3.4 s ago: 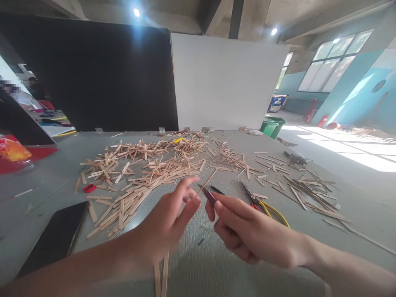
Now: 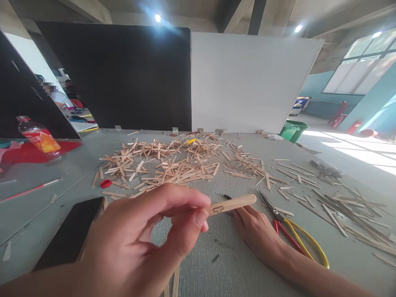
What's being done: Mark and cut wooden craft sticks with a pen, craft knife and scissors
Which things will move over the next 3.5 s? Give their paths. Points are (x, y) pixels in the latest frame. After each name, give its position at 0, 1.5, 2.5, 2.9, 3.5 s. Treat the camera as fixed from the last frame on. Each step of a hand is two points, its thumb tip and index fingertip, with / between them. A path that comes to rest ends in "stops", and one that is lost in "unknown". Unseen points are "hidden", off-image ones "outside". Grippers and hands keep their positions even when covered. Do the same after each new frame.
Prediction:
marked wooden craft stick: (224, 206) (220, 221) (225, 224) (225, 223) (226, 232)
dark red and black pen: hidden (239, 192) (251, 209) (254, 217) (256, 220)
left hand: (198, 212)/(210, 210) (221, 246)/(225, 226) (226, 254)/(233, 233) (228, 258)/(237, 234) (213, 246)/(227, 261)
right hand: (235, 210)/(229, 213) (246, 203)/(232, 192) (235, 216)/(235, 223) (228, 218)/(232, 225) (231, 212)/(231, 217)

